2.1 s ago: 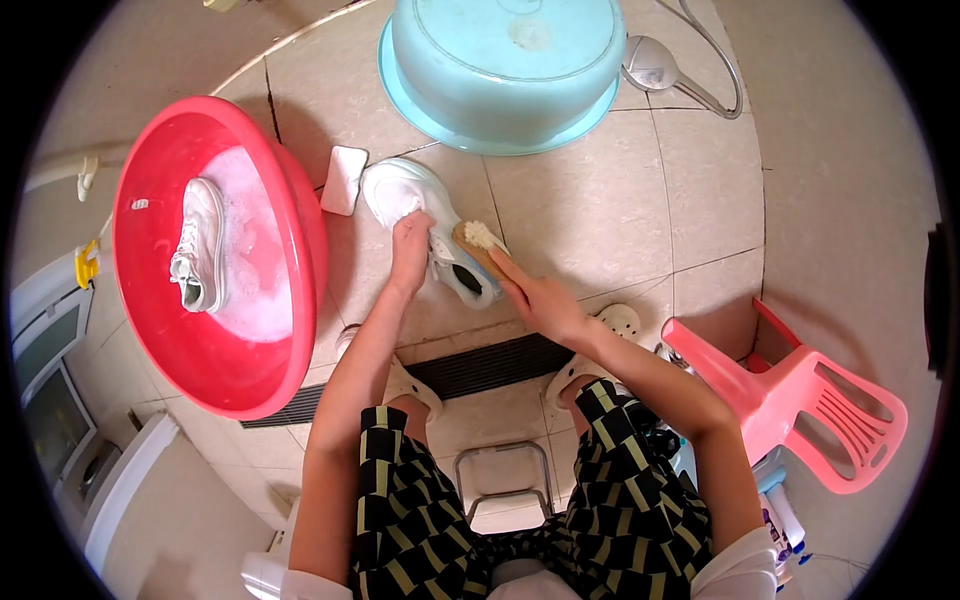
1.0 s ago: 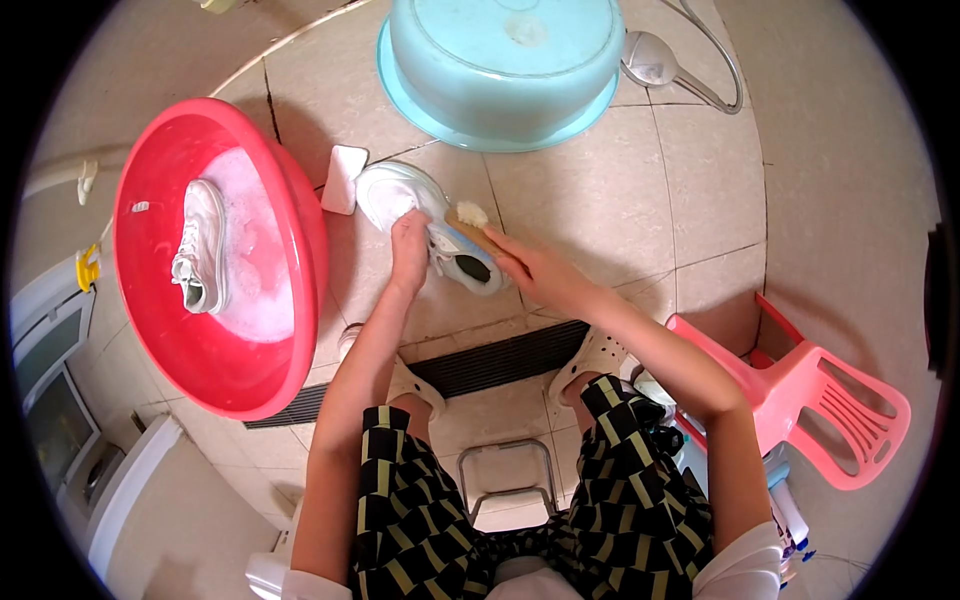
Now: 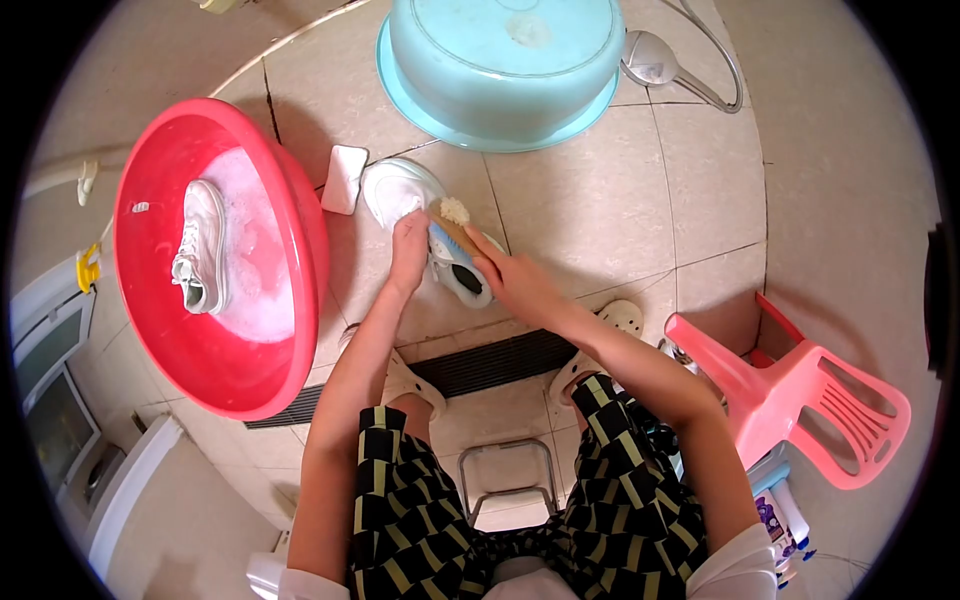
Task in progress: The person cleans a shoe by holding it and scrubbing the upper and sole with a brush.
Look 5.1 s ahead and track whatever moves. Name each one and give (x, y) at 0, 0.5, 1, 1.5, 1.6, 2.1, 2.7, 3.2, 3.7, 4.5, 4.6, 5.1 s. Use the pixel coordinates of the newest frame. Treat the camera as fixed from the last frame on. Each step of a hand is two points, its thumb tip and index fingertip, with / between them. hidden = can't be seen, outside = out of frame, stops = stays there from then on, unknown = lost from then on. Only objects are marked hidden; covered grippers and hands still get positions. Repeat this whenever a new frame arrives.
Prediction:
white sneaker: (432, 226) (429, 228) (435, 228) (435, 229) (432, 228) (428, 230) (432, 230) (432, 239) (419, 243) (425, 247) stops
wooden scrub brush: (458, 235) (456, 217) (504, 274) (474, 256) (470, 249) (454, 226) (511, 296) (486, 264) (451, 223) (512, 308) (509, 295) (445, 228)
left hand: (425, 215)/(435, 226) (424, 213)/(434, 225) (427, 216)/(433, 226) (428, 217)/(436, 228) (427, 217)/(438, 225) (420, 212)/(435, 220) (426, 219)/(433, 229) (423, 224)/(433, 236) (399, 228)/(408, 236) (400, 232)/(407, 242) (400, 232)/(408, 242) (402, 239)/(410, 249)
right hand: (478, 264)/(473, 225) (477, 243)/(487, 231) (531, 295)/(545, 308) (497, 281)/(515, 279) (490, 274)/(507, 272) (474, 250)/(494, 258) (533, 321)/(551, 320) (502, 285)/(514, 297) (468, 244)/(481, 257) (524, 333)/(539, 333) (519, 324)/(533, 325) (459, 254)/(476, 262)

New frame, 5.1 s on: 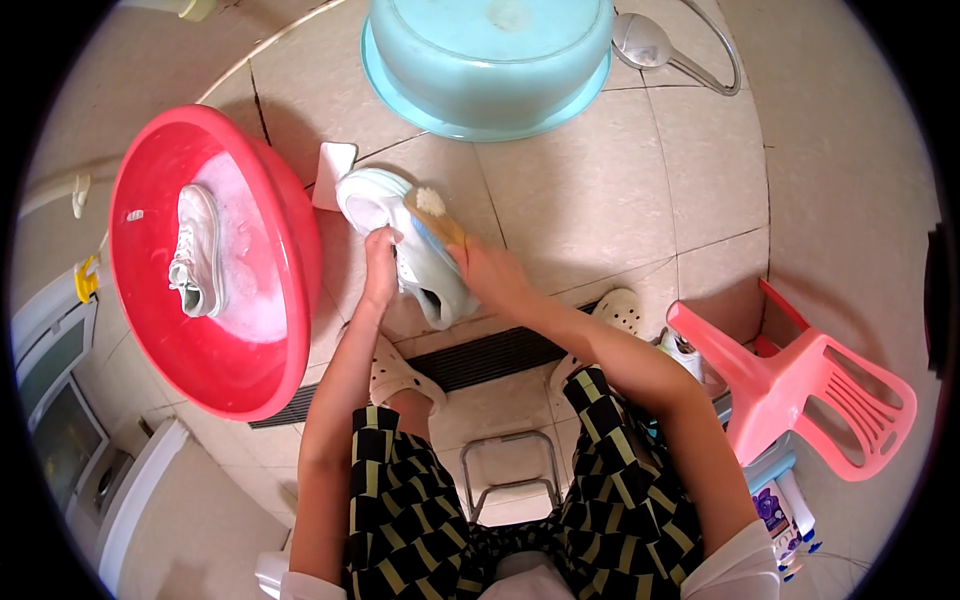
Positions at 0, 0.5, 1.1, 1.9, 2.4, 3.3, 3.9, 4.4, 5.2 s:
wooden scrub brush: (437, 220) (419, 207) (469, 279) (426, 221) (394, 187) (467, 279) (428, 227) (404, 192) (440, 240)
right hand: (451, 247)/(469, 254) (431, 234)/(451, 238) (485, 307)/(502, 304) (436, 252)/(458, 258) (403, 214)/(426, 216) (481, 306)/(500, 303) (443, 259)/(463, 260) (415, 225)/(437, 229) (458, 267)/(480, 263)

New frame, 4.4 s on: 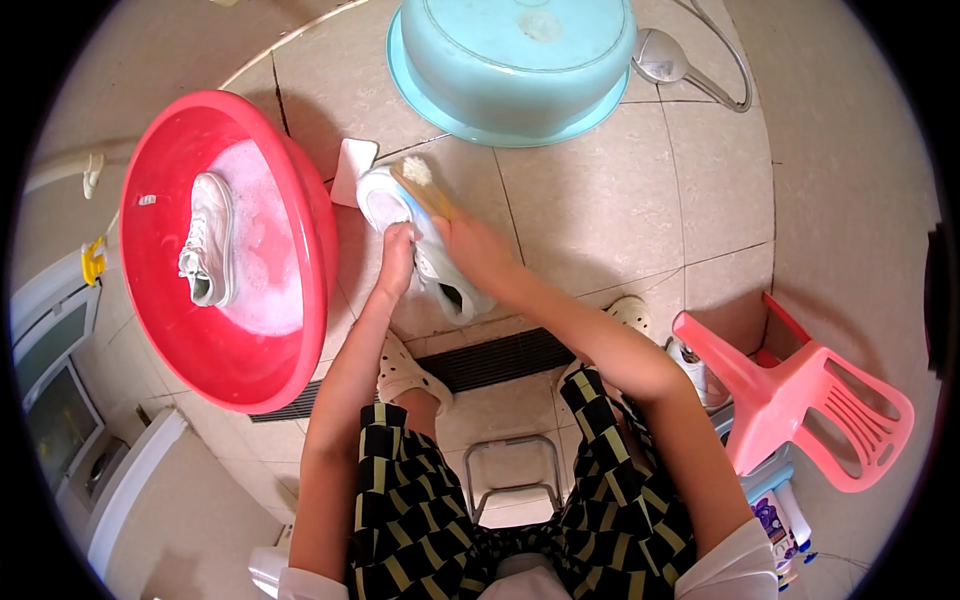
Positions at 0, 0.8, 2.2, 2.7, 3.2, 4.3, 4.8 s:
white sneaker: (427, 244) (427, 242) (429, 245) (436, 247) (450, 227) (460, 220) (463, 219)
wooden scrub brush: (425, 192) (458, 241) (444, 208) (403, 166) (459, 183) (469, 143) (477, 135)
left hand: (412, 231)/(416, 243) (410, 229)/(417, 242) (416, 232)/(420, 244) (423, 228)/(426, 243) (448, 204)/(449, 223) (477, 201)/(473, 222) (489, 199)/(478, 209)
right hand: (434, 225)/(455, 230) (475, 269)/(496, 265) (458, 235)/(474, 245) (414, 190)/(434, 199) (475, 206)/(494, 223) (479, 172)/(502, 179) (492, 161)/(517, 159)

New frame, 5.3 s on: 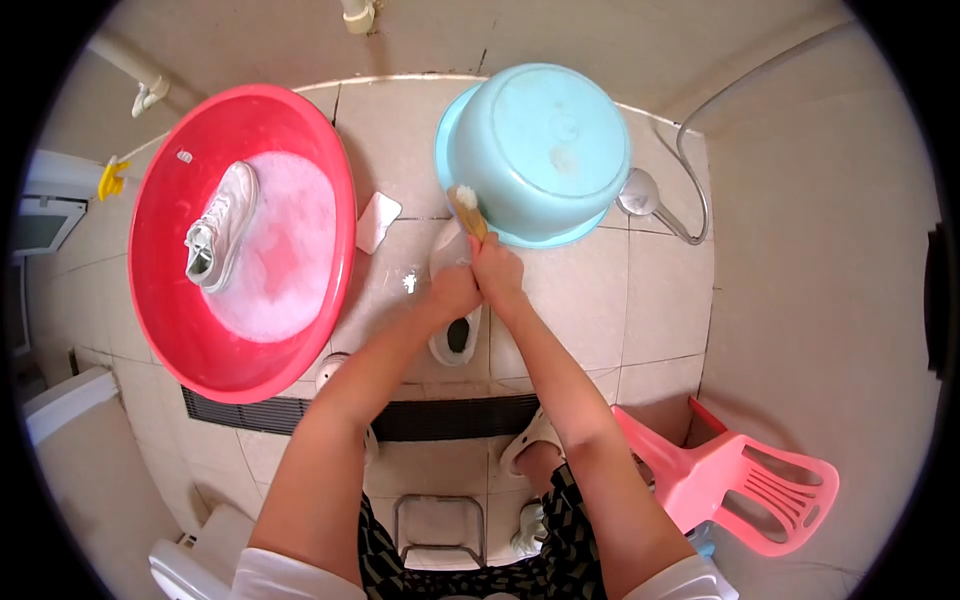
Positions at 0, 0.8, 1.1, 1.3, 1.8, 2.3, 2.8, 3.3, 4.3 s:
wooden scrub brush: (468, 214) (484, 254) (487, 259) (488, 256) (487, 255) (487, 255) (477, 240) (483, 265) (485, 254)
right hand: (471, 237)/(488, 248) (483, 276)/(498, 286) (491, 277)/(507, 286) (493, 278)/(510, 285) (487, 279)/(504, 286) (488, 281)/(507, 286) (481, 265)/(501, 268) (487, 291)/(503, 294) (490, 279)/(504, 285)

